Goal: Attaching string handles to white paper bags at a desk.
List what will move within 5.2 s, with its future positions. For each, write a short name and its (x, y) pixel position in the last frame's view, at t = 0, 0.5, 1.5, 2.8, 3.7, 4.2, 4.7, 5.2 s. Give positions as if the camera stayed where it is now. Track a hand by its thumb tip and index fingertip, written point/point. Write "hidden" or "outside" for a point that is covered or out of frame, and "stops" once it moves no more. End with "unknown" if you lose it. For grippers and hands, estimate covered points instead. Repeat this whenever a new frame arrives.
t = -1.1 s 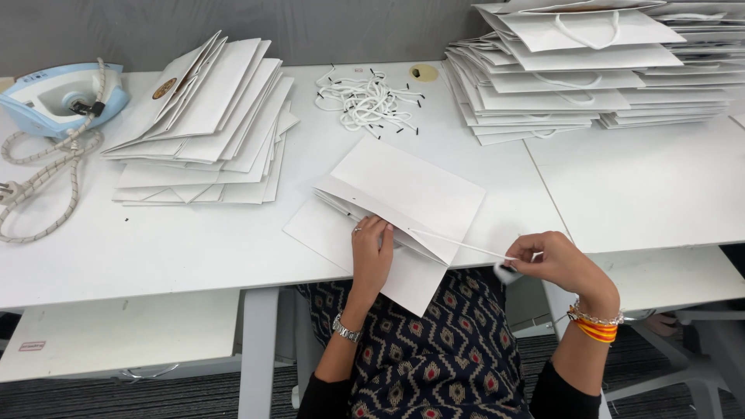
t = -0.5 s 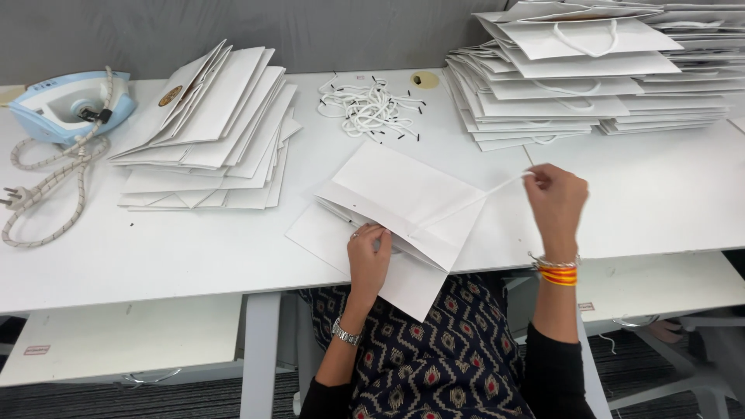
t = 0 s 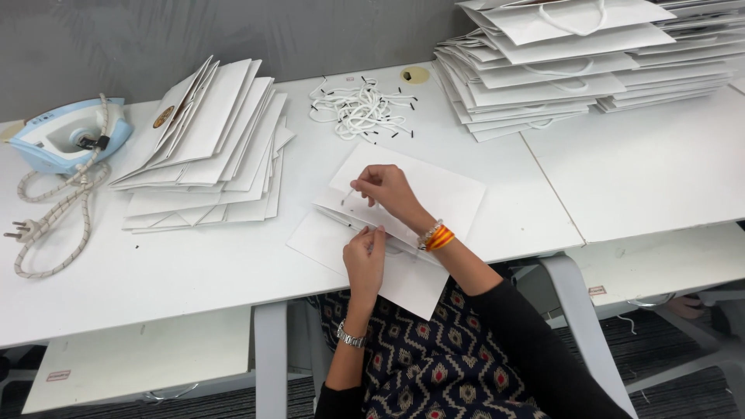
left hand: (382, 227)/(388, 241) (369, 224)/(381, 232) (353, 218)/(350, 202) (352, 220)/(348, 204) (350, 217)/(352, 212) (353, 218)/(354, 223) (356, 219)/(357, 230) (349, 216)/(354, 218)
right hand: (353, 184)/(357, 189) (368, 185)/(351, 187) (354, 195)/(350, 193) (365, 190)/(362, 190) (354, 207)/(351, 204) (356, 207)/(353, 205) (353, 208)/(352, 207) (380, 182)/(376, 182)

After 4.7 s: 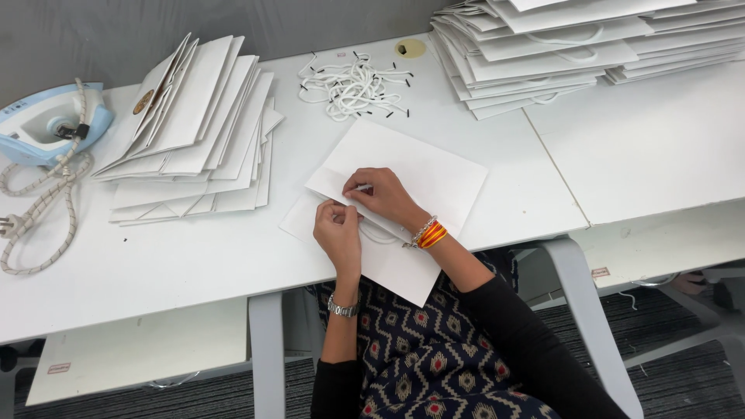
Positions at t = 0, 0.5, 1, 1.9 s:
white paper bag: (400, 179) (396, 183) (383, 190) (395, 191)
white string handle: (365, 189) (372, 176) (425, 158) (456, 160)
left hand: (351, 206)/(353, 216) (344, 203)/(349, 205) (359, 202)/(350, 194) (367, 198)/(360, 187)
right hand: (347, 194)/(346, 193) (375, 167)/(371, 167) (434, 142)/(428, 140) (466, 154)/(461, 149)

